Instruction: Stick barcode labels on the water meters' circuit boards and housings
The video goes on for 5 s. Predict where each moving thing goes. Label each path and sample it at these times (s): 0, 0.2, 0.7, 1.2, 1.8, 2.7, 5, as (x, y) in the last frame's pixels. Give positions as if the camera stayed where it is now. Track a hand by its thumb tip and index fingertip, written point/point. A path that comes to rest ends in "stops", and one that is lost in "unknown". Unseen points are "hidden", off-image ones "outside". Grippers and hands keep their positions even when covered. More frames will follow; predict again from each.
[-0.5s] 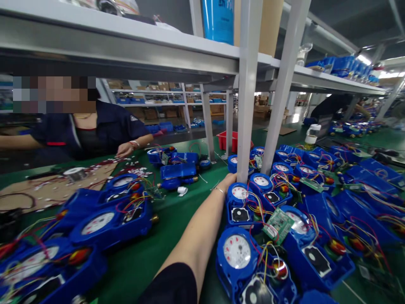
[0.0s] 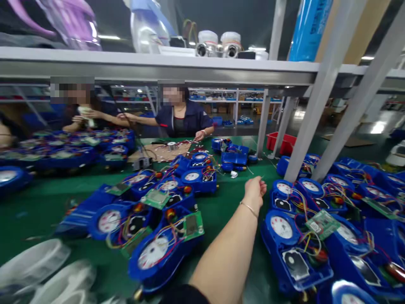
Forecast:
blue water meter: (165, 249) (165, 249) (175, 257) (177, 288) outside outside outside
green circuit board: (193, 225) (193, 225) (199, 227) outside outside outside outside

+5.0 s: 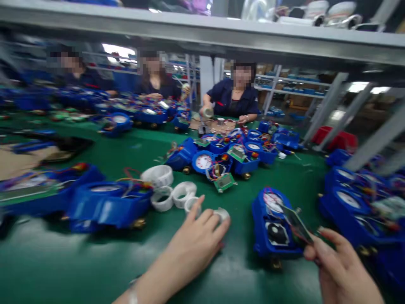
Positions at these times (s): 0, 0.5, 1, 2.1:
green circuit board: (296, 225) (308, 207) (305, 211) (299, 211)
roll of white barcode labels: (218, 218) (224, 209) stops
left hand: (222, 239)/(232, 224) (294, 224)/(299, 185) (288, 218)/(300, 191) (285, 218)/(299, 195)
right hand: (318, 239)/(320, 230) (331, 219)/(309, 221) (320, 222)/(308, 219) (320, 218)/(317, 225)

